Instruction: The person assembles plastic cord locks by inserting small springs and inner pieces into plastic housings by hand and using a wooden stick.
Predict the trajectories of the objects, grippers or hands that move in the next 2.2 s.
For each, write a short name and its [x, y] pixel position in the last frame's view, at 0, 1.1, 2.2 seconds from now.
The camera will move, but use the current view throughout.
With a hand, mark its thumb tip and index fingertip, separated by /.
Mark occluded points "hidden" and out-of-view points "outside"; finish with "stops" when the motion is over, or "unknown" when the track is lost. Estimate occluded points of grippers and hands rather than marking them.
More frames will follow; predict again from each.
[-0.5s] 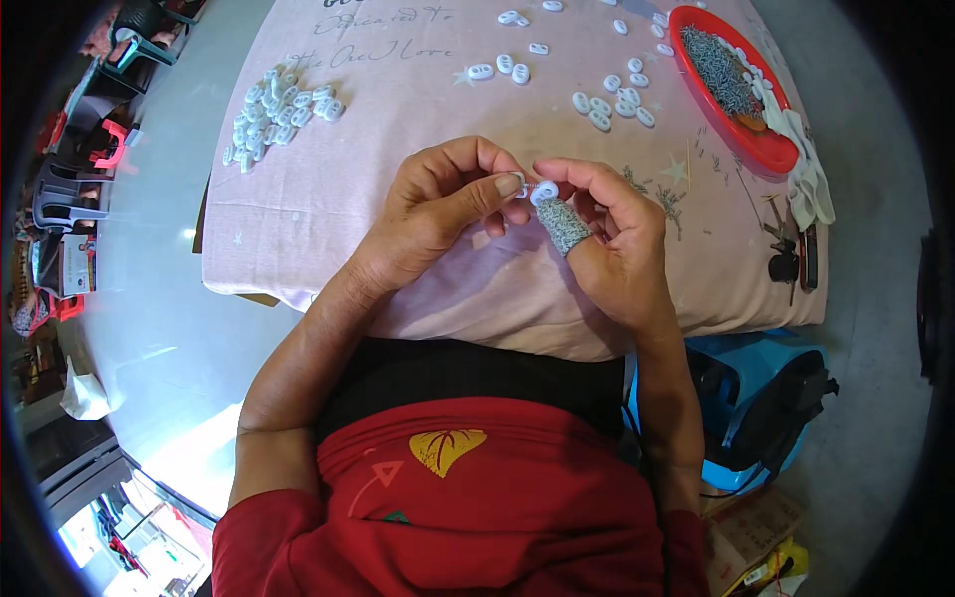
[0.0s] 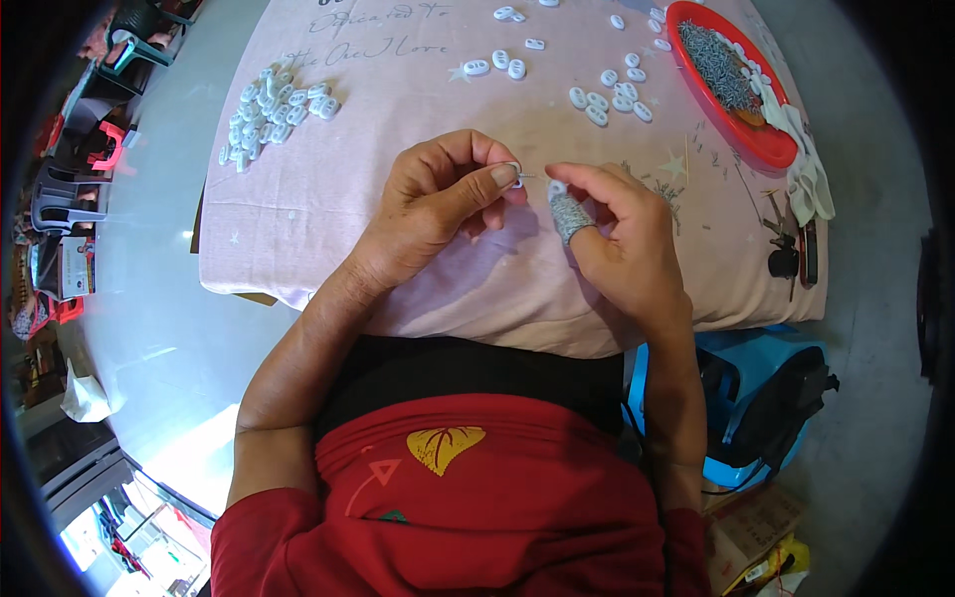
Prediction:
left hand: [507, 170]/[515, 175] [514, 179]/[517, 187] [524, 183]/[523, 190]
right hand: [576, 207]/[559, 167] [544, 203]/[545, 184] [581, 209]/[573, 188]

